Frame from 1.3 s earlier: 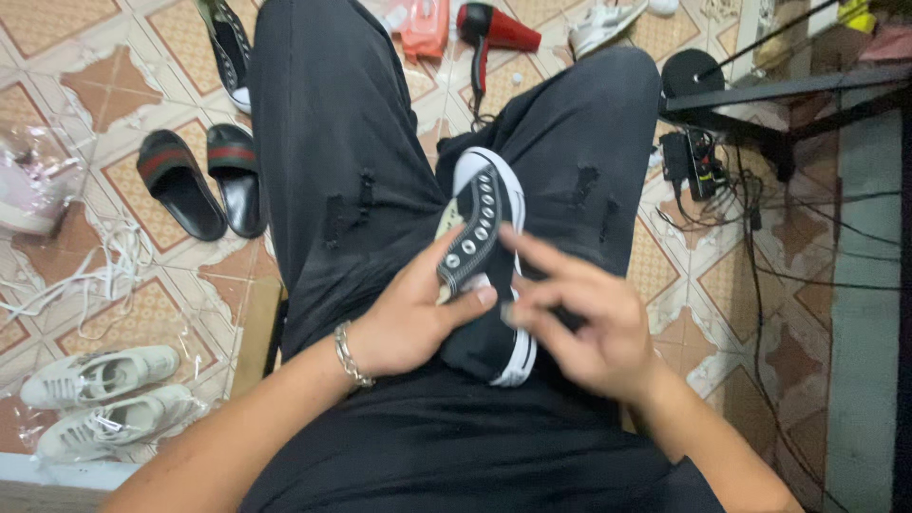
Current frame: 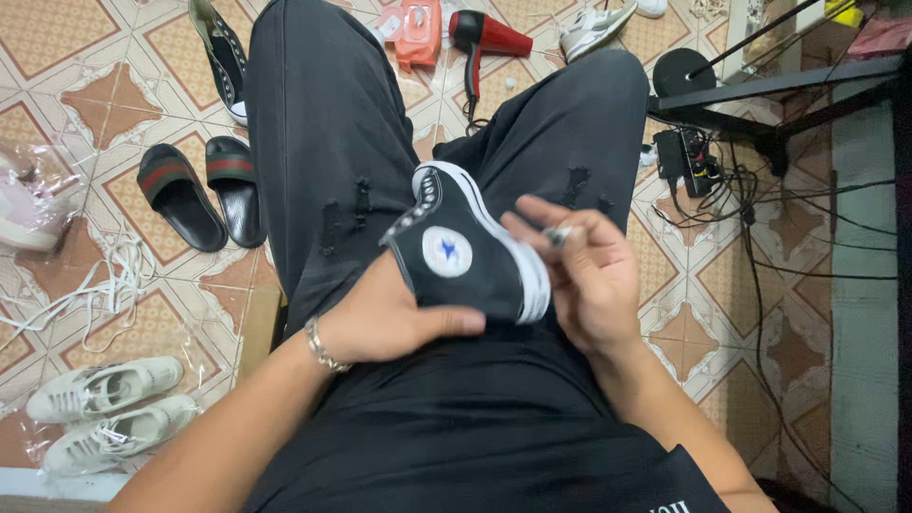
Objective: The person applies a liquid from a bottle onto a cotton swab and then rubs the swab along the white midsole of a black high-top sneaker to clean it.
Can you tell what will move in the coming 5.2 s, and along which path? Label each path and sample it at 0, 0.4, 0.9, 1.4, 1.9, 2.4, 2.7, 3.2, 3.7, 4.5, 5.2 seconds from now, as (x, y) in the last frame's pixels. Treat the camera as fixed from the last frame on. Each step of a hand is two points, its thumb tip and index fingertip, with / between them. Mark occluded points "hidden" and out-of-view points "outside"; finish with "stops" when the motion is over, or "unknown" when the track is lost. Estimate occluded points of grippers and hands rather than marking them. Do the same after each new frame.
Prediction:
black high-top sneaker with white sole: (467, 251) (494, 177) (422, 168) (426, 174) (420, 181) (417, 178) (419, 170) (426, 169) (422, 167) (455, 157) (480, 221)
small white cotton swab wad: (559, 235) (685, 175) (534, 173) (489, 126) (480, 128) (473, 121) (483, 162) (488, 184) (479, 177) (533, 146) (556, 156)
left hand: (481, 315)/(476, 248) (497, 212)/(500, 141) (451, 164)/(421, 113) (491, 180)/(455, 132) (486, 185)/(461, 154) (475, 177)/(453, 146) (467, 173)/(447, 145) (471, 174)/(453, 148) (460, 172)/(439, 145) (432, 198)/(446, 205) (465, 180)/(481, 176)
right hand: (570, 226)/(551, 235) (715, 186)/(695, 172) (535, 186)/(540, 178) (488, 133)/(498, 127) (488, 129)/(489, 127) (482, 123)/(482, 124) (490, 163)/(486, 162) (492, 181)/(490, 184) (482, 170)/(480, 172) (539, 150)/(524, 137) (557, 160)/(559, 154)

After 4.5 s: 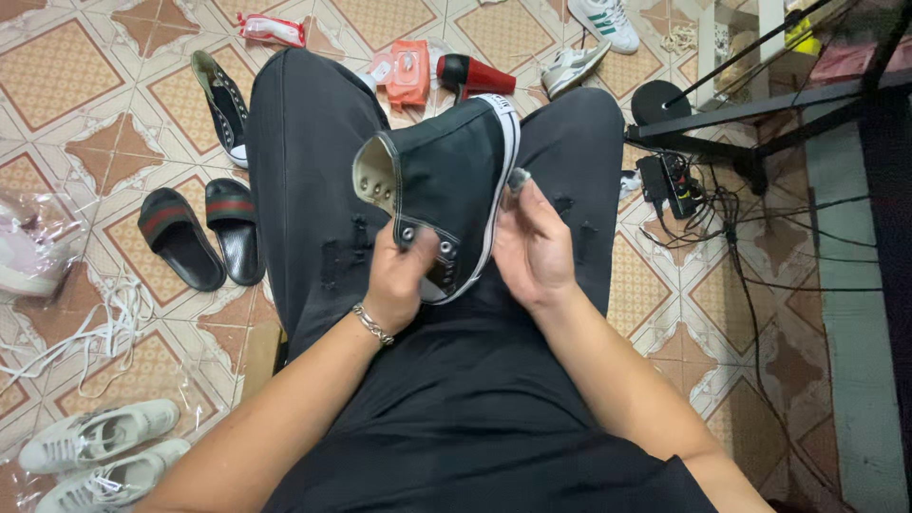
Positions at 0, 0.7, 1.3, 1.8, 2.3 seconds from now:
black high-top sneaker with white sole: (445, 192) (470, 252) (479, 256) stops
small white cotton swab wad: (517, 180) (537, 190) (488, 299) (489, 304) (498, 288)
left hand: (424, 231)/(438, 237) (454, 214)/(470, 209) (476, 213)/(491, 200) (478, 220)/(493, 206) (483, 211)/(497, 238)
right hand: (523, 183)/(509, 172) (538, 193)/(540, 189) (497, 298)/(495, 298) (498, 296)/(496, 304) (509, 287)/(505, 286)

